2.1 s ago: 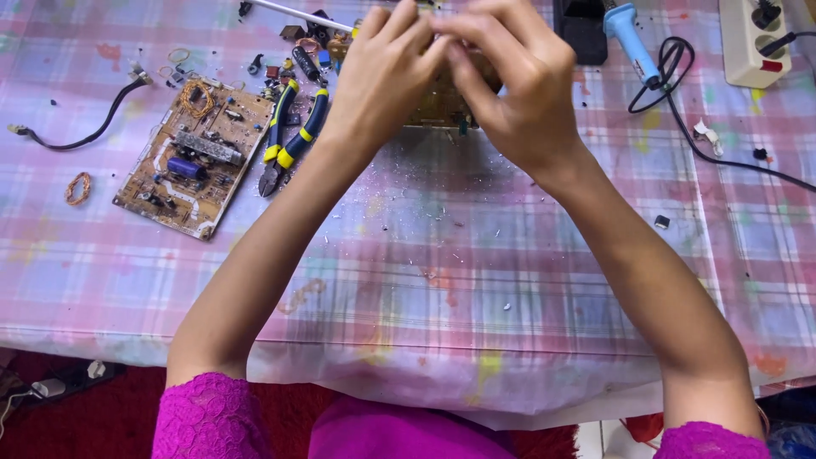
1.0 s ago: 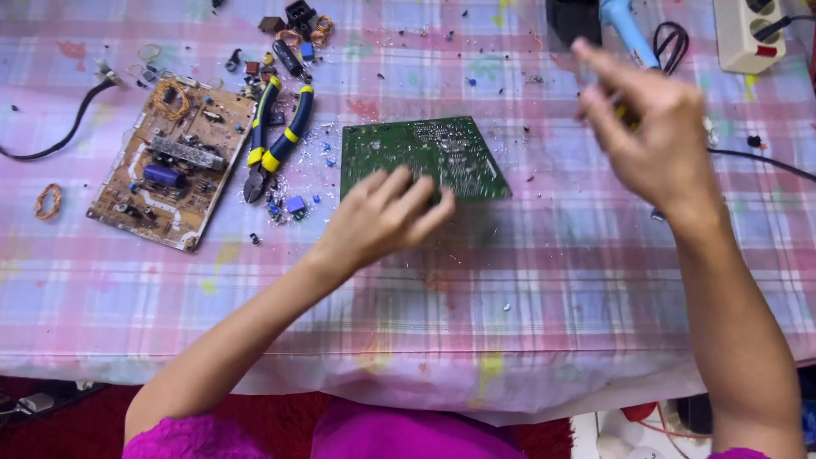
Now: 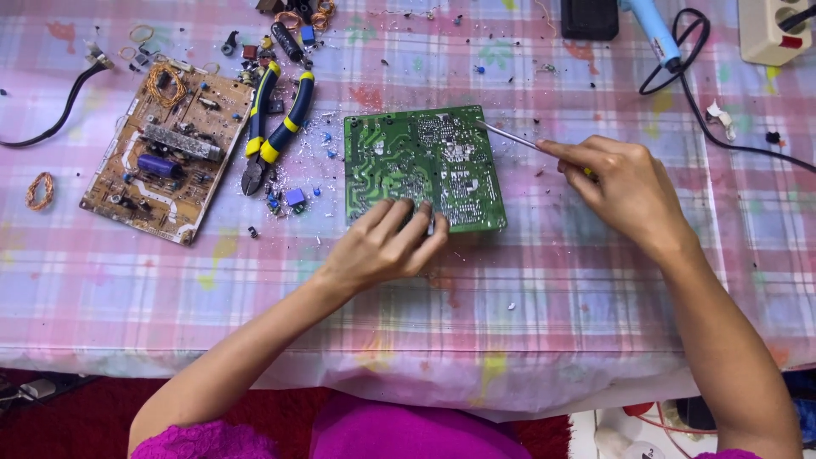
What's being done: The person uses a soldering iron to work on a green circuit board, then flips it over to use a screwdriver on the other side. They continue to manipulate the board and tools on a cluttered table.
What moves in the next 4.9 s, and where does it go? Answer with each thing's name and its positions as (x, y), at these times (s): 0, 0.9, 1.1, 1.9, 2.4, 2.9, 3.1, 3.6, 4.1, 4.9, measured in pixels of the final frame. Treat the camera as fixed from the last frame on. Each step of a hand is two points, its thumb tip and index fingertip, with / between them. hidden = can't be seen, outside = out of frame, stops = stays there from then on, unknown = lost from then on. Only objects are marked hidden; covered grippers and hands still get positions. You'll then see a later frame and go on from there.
green circuit board with tan component side: (422, 171) (403, 87) (406, 94) (406, 94) (415, 97) (403, 96) (402, 97) (399, 97) (399, 97) (396, 89)
yellow-handled screwdriver: (567, 159) (571, 179) (565, 169) (554, 166) (551, 157) (545, 162) (545, 168) (557, 157) (563, 157) (549, 147)
left hand: (419, 213)/(439, 215) (400, 12)/(392, 13) (400, 26)/(392, 27) (404, 25)/(396, 26) (407, 99)/(409, 96) (383, 163)/(393, 159) (391, 161)/(388, 139) (376, 157)/(377, 143) (375, 157)/(375, 153) (379, 154)/(372, 163)
right hand: (564, 170)/(541, 142) (573, 185)/(553, 163) (565, 179)/(543, 154) (551, 176)/(530, 151) (555, 164)/(529, 143) (549, 175)/(529, 144) (534, 173)/(526, 146) (548, 163)/(550, 143) (558, 163)/(545, 143) (554, 151)/(539, 138)

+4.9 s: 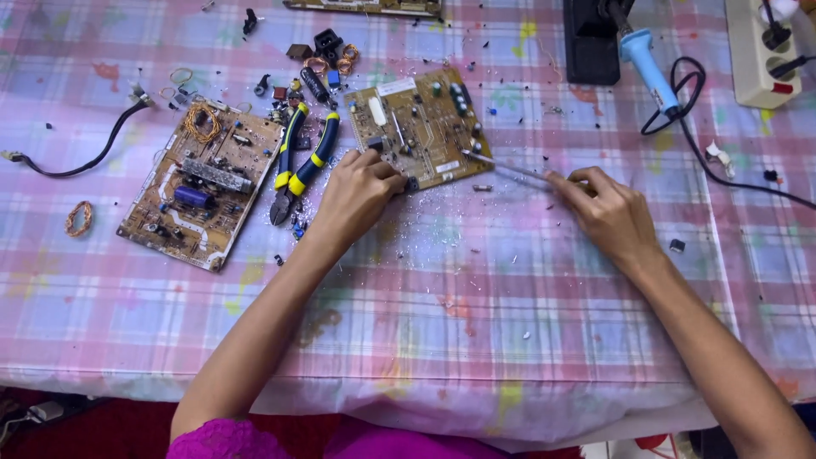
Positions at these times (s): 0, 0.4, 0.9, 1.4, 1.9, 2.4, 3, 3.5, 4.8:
yellow-handled screwdriver: (561, 185) (546, 186) (551, 160) (543, 163) (550, 160) (546, 170) (548, 153) (548, 185) (596, 166)
left hand: (401, 188)/(394, 196) (400, 183)/(395, 192) (400, 186)/(397, 191) (398, 185)/(395, 188) (400, 184)/(398, 189) (400, 184)/(395, 190) (400, 186)/(399, 190) (401, 186)/(398, 187) (405, 159)/(406, 141)
right hand: (566, 188)/(552, 177) (554, 195)/(542, 187) (555, 167)/(547, 163) (552, 172)/(536, 163) (560, 166)/(548, 162) (557, 176)/(537, 173) (552, 156)/(544, 156) (556, 190)/(540, 186) (596, 175)/(595, 158)

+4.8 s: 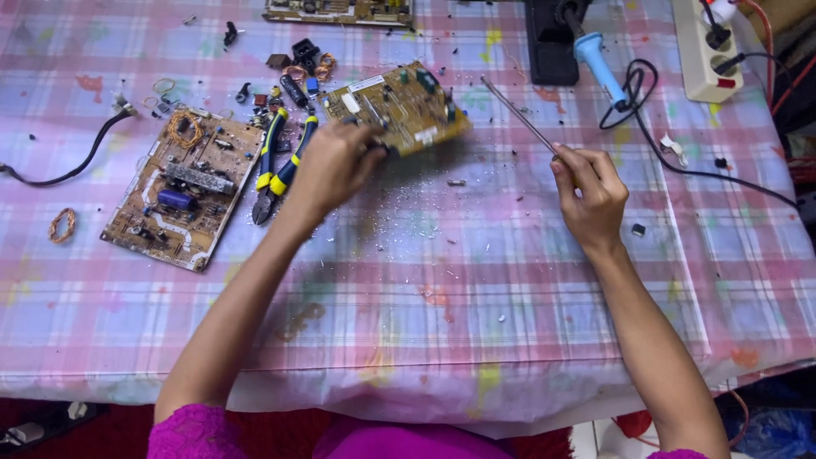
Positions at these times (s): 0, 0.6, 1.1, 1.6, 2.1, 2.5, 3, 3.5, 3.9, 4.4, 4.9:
green circuit board with tan component side: (395, 112) (405, 71) (417, 139) (420, 168) (422, 167) (423, 171) stops
yellow-handled screwdriver: (556, 152) (576, 159) (583, 157) (567, 159) (557, 160) (549, 166) (532, 165) (516, 147) (511, 130) (497, 134) (505, 124)
left hand: (381, 155)/(382, 138) (368, 32)/(365, 38) (364, 91)/(366, 99) (354, 90)/(356, 116) (388, 162)/(372, 116) (386, 173)/(378, 120) (389, 171)/(384, 120) (389, 177)/(379, 130) stops
right hand: (557, 160)/(554, 144) (575, 166)/(577, 148) (582, 161)/(582, 144) (563, 162)/(564, 147) (555, 163)/(555, 148) (544, 171)/(547, 156) (530, 166)/(514, 152) (514, 157)/(491, 134) (521, 131)/(484, 118) (512, 133)/(467, 118) (524, 122)/(475, 115)

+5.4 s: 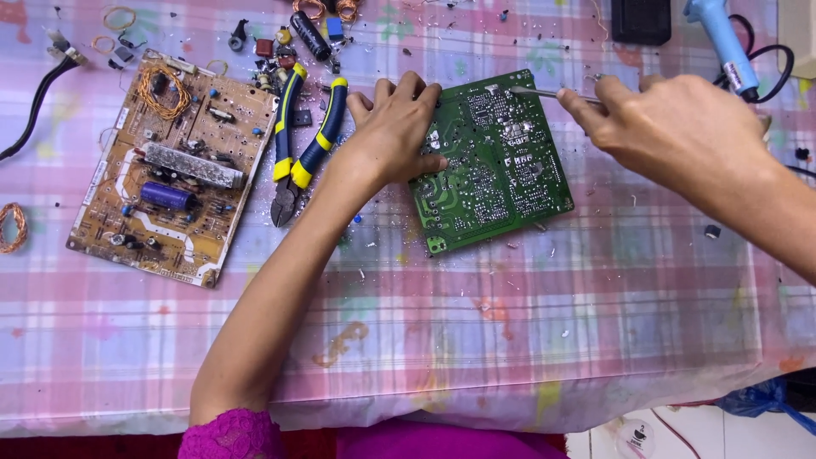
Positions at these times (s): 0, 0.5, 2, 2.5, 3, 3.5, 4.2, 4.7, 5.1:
green circuit board with tan component side: (488, 162) (492, 201) (500, 189) (502, 189) (501, 187) (504, 187) (503, 185) (509, 200) (522, 205)
yellow-handled screwdriver: (622, 106) (589, 87) (612, 151) (614, 135) (625, 129) (620, 131) (613, 134) (638, 237) (628, 213)
left hand: (448, 166)/(435, 94) (455, 203)/(448, 136) (457, 195)/(436, 133) (457, 196)/(438, 132) (458, 195)/(438, 130) (459, 194)/(438, 132) (462, 194)/(438, 127) (464, 224)/(417, 159) (526, 321)/(488, 257)
right hand: (661, 127)/(563, 81) (597, 83)/(515, 62) (596, 152)/(565, 124) (600, 133)/(563, 116) (639, 134)/(566, 106) (626, 129)/(558, 101) (568, 122)/(553, 110) (621, 232)/(611, 219) (605, 205)/(600, 199)

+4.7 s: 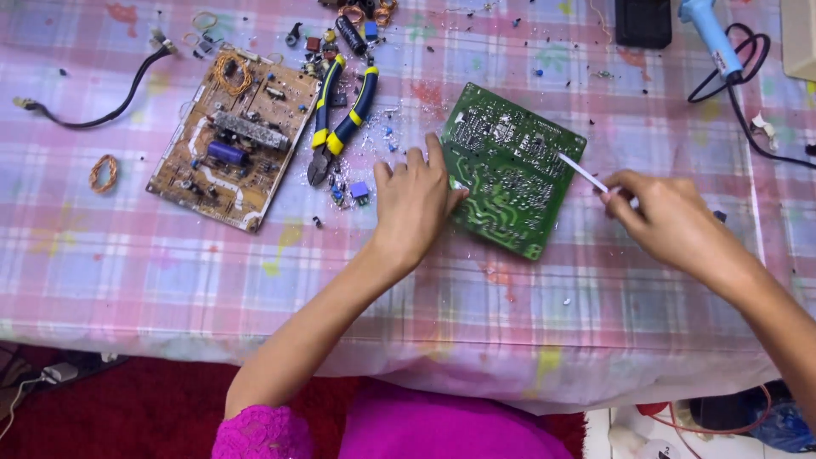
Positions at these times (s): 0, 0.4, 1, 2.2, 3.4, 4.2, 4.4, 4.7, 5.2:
green circuit board with tan component side: (507, 171) (516, 169) (518, 170) (521, 153) (519, 97) (514, 102) (510, 101) stops
yellow-handled screwdriver: (625, 204) (616, 184) (635, 164) (652, 167) (616, 135) (591, 176) (604, 160) (608, 144) (612, 146)
left hand: (468, 194)/(428, 133) (520, 278)/(486, 216) (465, 164)/(457, 112) (498, 166)/(517, 140) (485, 180)/(489, 131) (487, 173)/(489, 133) (488, 171)/(480, 114) (495, 179)/(462, 98) (482, 167)/(483, 185)
right hand: (607, 198)/(601, 190) (594, 175)/(592, 174) (604, 146)/(616, 143) (617, 144)/(627, 137) (599, 116)/(598, 98) (554, 168)/(518, 152) (574, 155)/(522, 146) (554, 135)/(515, 144) (576, 152)/(518, 140)

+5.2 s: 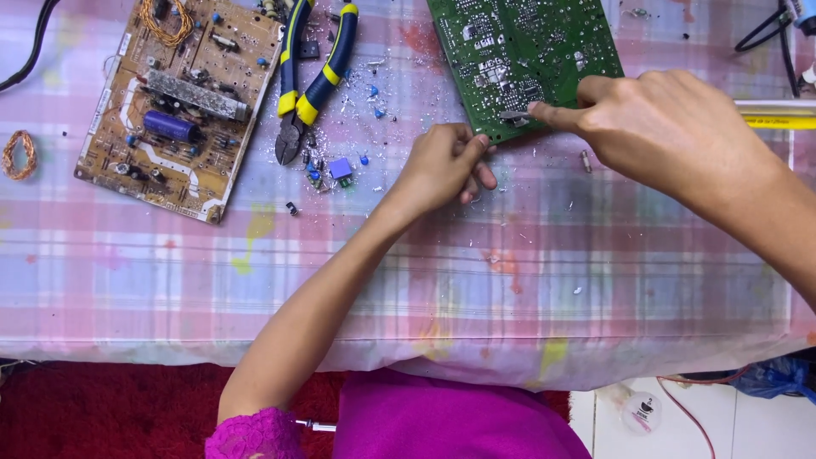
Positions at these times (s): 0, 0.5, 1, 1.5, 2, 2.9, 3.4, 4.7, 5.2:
yellow-handled screwdriver: (657, 116) (649, 135) (657, 119) (664, 112) (655, 127) (659, 113) stops
left hand: (489, 137)/(489, 158) (488, 138)/(490, 162) (474, 136)/(460, 185) (471, 101)/(447, 76) (470, 100)/(451, 79) (472, 102)/(449, 76) (472, 103)/(451, 72) (471, 106)/(443, 84) (469, 107)/(446, 84)
right hand: (609, 122)/(536, 104) (606, 131)/(532, 109) (618, 120)/(536, 107) (608, 128)/(534, 102) (602, 128)/(527, 117) (615, 117)/(536, 97) (611, 122)/(529, 119) (590, 128)/(534, 95) (572, 121)/(523, 95)

